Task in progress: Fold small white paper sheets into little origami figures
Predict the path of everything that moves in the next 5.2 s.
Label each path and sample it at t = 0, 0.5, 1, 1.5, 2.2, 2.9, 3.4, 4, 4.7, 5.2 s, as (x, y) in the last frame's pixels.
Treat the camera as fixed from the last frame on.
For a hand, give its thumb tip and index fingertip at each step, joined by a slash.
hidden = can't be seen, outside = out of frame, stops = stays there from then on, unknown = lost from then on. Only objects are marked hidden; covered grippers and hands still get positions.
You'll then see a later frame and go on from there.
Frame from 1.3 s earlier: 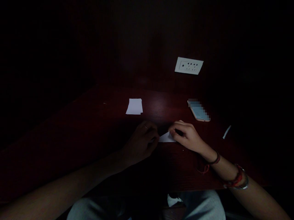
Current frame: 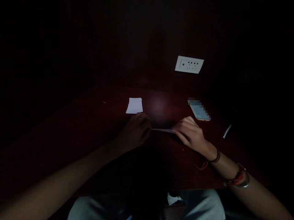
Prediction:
folded white paper sheet: (163, 131) (159, 144) (160, 144) (162, 129) (162, 138) stops
left hand: (150, 130)/(152, 130) (151, 140)/(153, 136) (151, 142)/(152, 135) (151, 131)/(154, 129) (156, 145)/(162, 141) (154, 147)/(164, 142) (153, 147)/(166, 146) (157, 149)/(168, 147) stops
right hand: (175, 133)/(171, 133) (166, 152)/(164, 152) (167, 143)/(165, 139) (173, 131)/(170, 133) (173, 139)/(171, 133) (173, 138)/(170, 138) (166, 136)/(166, 131) (165, 134)/(167, 135) (165, 134)/(165, 136) (166, 135)/(164, 137)

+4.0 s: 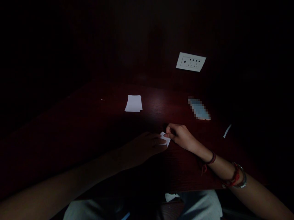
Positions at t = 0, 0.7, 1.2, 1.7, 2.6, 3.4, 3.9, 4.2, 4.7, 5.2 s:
right hand: (166, 135)/(168, 136) (166, 135)/(166, 137) (166, 136)/(164, 138) (167, 145)/(164, 138) (170, 140)/(164, 136) (169, 142)/(164, 130) (168, 145)/(162, 130) (170, 141)/(164, 129) (172, 142)/(166, 128) (169, 141)/(165, 127)

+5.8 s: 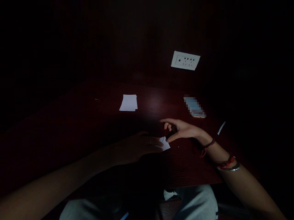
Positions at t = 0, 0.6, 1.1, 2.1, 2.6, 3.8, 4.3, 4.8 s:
folded white paper sheet: (164, 144) (163, 142) (161, 134) (163, 133) (161, 135) stops
left hand: (145, 148)/(164, 152) (148, 147)/(162, 151) (150, 139)/(159, 138) (151, 147)/(161, 143) (150, 145)/(158, 140) (149, 145)/(159, 139) (148, 145)/(158, 142) (149, 146)/(158, 142)
right hand: (168, 142)/(159, 123) (166, 131)/(160, 123) (164, 134)/(160, 129) (164, 127)/(163, 115) (167, 129)/(164, 125) (170, 141)/(163, 138) (165, 138)/(159, 129) (166, 139)/(160, 131)

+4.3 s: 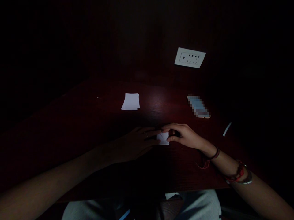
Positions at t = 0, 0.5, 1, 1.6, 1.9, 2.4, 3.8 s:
left hand: (150, 147)/(161, 144) (151, 148)/(160, 144) (150, 148)/(161, 144) (151, 148)/(161, 144) (151, 149)/(161, 145) (152, 148)/(161, 143) (158, 134)/(161, 135)
right hand: (168, 141)/(162, 130) (168, 142)/(163, 133) (169, 141)/(164, 135) (168, 143)/(161, 136) (169, 143)/(163, 135) (172, 144)/(168, 136) (167, 134)/(161, 127)

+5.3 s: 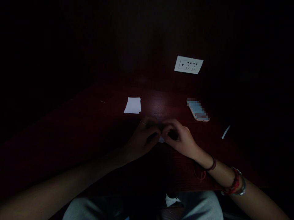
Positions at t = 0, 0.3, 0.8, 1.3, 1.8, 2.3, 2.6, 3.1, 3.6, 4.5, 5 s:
left hand: (158, 135)/(162, 136) (154, 132)/(156, 134) (153, 129)/(153, 132) (158, 139)/(161, 136) (156, 142)/(159, 142) (153, 150)/(159, 143) (154, 146)/(160, 142) (148, 137)/(159, 127) (152, 143)/(158, 139) (150, 141)/(158, 139) (150, 132)/(151, 127)
right hand: (166, 136)/(163, 124) (169, 136)/(165, 125) (165, 137)/(164, 121) (168, 136)/(165, 123) (168, 141)/(163, 122) (172, 143)/(162, 130) (171, 153)/(160, 135) (170, 148)/(162, 131) (165, 143)/(161, 130) (180, 134)/(173, 129) (170, 139)/(164, 136)

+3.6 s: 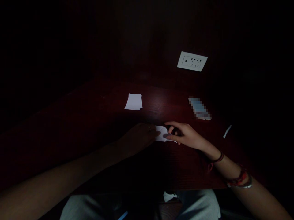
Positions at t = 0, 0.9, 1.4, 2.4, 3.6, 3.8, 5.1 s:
left hand: (154, 138)/(160, 135) (152, 136)/(160, 134) (152, 127)/(153, 122) (157, 130)/(161, 127) (156, 132)/(161, 124) (157, 131)/(162, 121) (159, 131)/(161, 128)
right hand: (168, 138)/(164, 125) (182, 129)/(175, 124) (172, 134)/(166, 131) (167, 133)/(164, 119) (166, 132)/(162, 119) (166, 132)/(162, 119) (169, 128)/(166, 128)

